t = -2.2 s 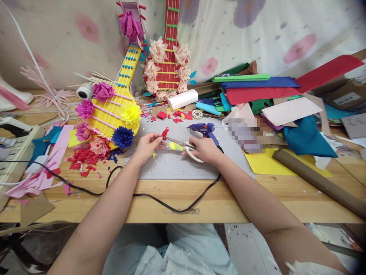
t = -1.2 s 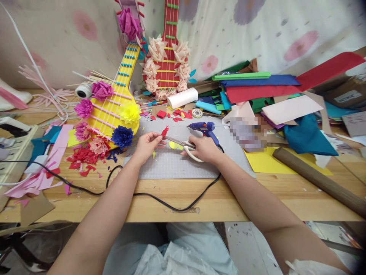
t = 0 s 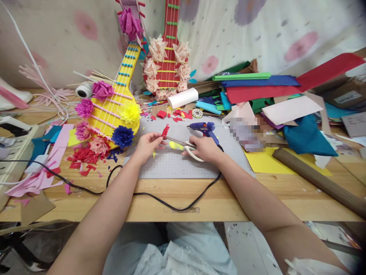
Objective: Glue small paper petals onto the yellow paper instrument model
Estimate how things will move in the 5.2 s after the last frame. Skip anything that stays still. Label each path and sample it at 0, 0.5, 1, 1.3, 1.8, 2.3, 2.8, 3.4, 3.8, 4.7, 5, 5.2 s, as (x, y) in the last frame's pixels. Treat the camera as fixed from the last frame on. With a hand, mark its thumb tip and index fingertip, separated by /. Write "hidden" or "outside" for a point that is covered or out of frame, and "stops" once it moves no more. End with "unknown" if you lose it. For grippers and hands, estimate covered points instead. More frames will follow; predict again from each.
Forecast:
white-handled scissors: (186, 146) (187, 146) (187, 146) (187, 146) (187, 146) (187, 146) (187, 145) (187, 146) (187, 146) (187, 145) (205, 146) (240, 152)
left hand: (165, 138)/(163, 138) (165, 137)/(162, 137) (165, 137)/(163, 137) (165, 136)/(163, 137) (164, 137)/(163, 137) (165, 137)/(163, 137) (164, 136)/(162, 136) (165, 137)/(162, 137) (165, 137)/(162, 137) (162, 135)/(160, 135) (159, 134)/(157, 134) (156, 134)/(155, 135)
right hand: (182, 152)/(192, 148) (182, 153)/(192, 148) (183, 152)/(192, 147) (183, 152)/(192, 148) (182, 153)/(191, 147) (183, 150)/(192, 146) (183, 153)/(193, 147) (183, 151)/(192, 147) (183, 152)/(192, 147) (184, 152)/(194, 148) (202, 154)/(212, 151) (234, 159)/(239, 158)

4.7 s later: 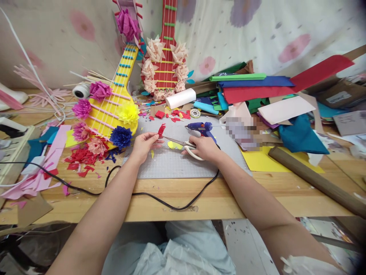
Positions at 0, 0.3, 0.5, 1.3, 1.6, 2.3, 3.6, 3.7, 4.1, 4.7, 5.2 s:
white-handled scissors: (185, 145) (203, 146) (235, 152) (221, 141) stops
small red paper strip: (161, 131) (158, 129) (157, 131) (158, 133) (161, 134) (170, 143) (161, 135) (162, 136) (161, 136) (165, 143) (165, 143)
blue hot glue gun: (202, 128) (202, 128) (202, 128) (202, 128) (202, 128) (202, 128) (203, 129) (202, 129) (195, 129) (188, 135) (188, 134)
left hand: (161, 135)/(159, 136) (157, 134)/(156, 134) (155, 134)/(153, 135) (154, 136)/(153, 136) (157, 137)/(156, 138) (164, 144)/(164, 145) (160, 133)/(159, 135) (161, 134)/(159, 136) (161, 134)/(158, 136) (166, 140)/(163, 142) (166, 142)/(163, 142)
right hand: (183, 152)/(192, 148) (200, 154)/(209, 151) (231, 158)/(236, 157) (231, 142)/(233, 135) (244, 140)/(243, 131) (188, 144)/(190, 144) (204, 137)/(213, 138) (198, 136)/(206, 137) (189, 134)/(190, 139) (183, 142)/(182, 139) (182, 141)/(181, 138)

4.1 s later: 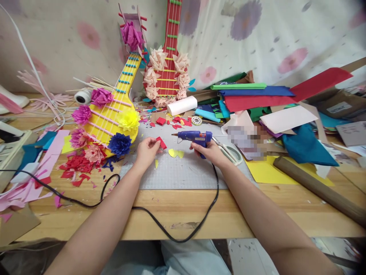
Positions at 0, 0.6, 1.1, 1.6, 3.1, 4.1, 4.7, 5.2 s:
small red paper strip: (162, 144) (165, 150) (166, 151) (166, 151) (163, 147) (161, 142) (159, 140) (162, 144)
blue hot glue gun: (197, 137) (190, 143) (190, 143) (190, 143) (191, 146) (198, 141) (201, 130) (203, 133)
left hand: (162, 142)/(159, 143) (167, 148)/(164, 149) (166, 149)/(163, 150) (167, 148)/(164, 149) (165, 144)/(162, 146) (162, 141)/(160, 142) (160, 138)/(157, 140) (164, 141)/(161, 143)
right hand: (191, 142)/(192, 147) (185, 150)/(184, 147) (184, 149)/(183, 146) (184, 149)/(183, 147) (186, 153)/(184, 149) (191, 147)/(192, 152) (196, 133)/(198, 134) (200, 139)/(208, 139)

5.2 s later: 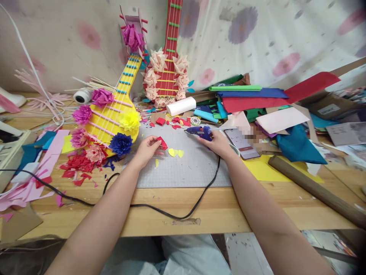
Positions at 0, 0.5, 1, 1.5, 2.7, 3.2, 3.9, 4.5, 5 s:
small red paper strip: (162, 144) (168, 150) (170, 153) (170, 154) (169, 152) stops
left hand: (164, 141)/(161, 142) (172, 148)/(167, 148) (173, 151)/(170, 151) (174, 152)/(171, 152) (173, 148)/(169, 147) (172, 147)/(169, 149) (169, 146)/(169, 148) (171, 147)/(169, 148) (173, 148)/(170, 149)
right hand: (199, 138)/(207, 138) (176, 142)/(178, 144) (169, 147)/(172, 147) (169, 148)/(173, 149) (169, 145)/(172, 143) (169, 146)/(174, 142) (173, 146)/(171, 145) (175, 147)/(172, 145) (170, 146)/(176, 141)

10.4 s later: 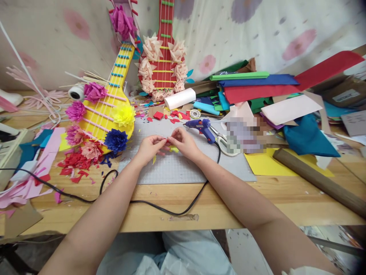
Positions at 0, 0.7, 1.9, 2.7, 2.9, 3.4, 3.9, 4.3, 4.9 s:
small red paper strip: (167, 142) (166, 142) (167, 141) (169, 141) (168, 141) (163, 139) stops
blue hot glue gun: (202, 126) (202, 126) (202, 126) (202, 126) (202, 126) (202, 126) (203, 127) (202, 127) (192, 132)
left hand: (169, 140)/(167, 141) (168, 136)/(167, 140) (169, 136)/(168, 141) (172, 138)/(168, 139) (170, 137)/(167, 138) (165, 138)/(163, 137) (161, 137)/(159, 136) (161, 139)/(159, 137) (164, 138)/(162, 138)
right hand: (168, 138)/(173, 137) (167, 137)/(173, 136) (168, 137)/(172, 135) (170, 136)/(173, 134) (175, 132)/(180, 132) (189, 140)/(189, 140) (204, 135)/(214, 134) (196, 132)/(199, 131) (187, 139)/(189, 147)

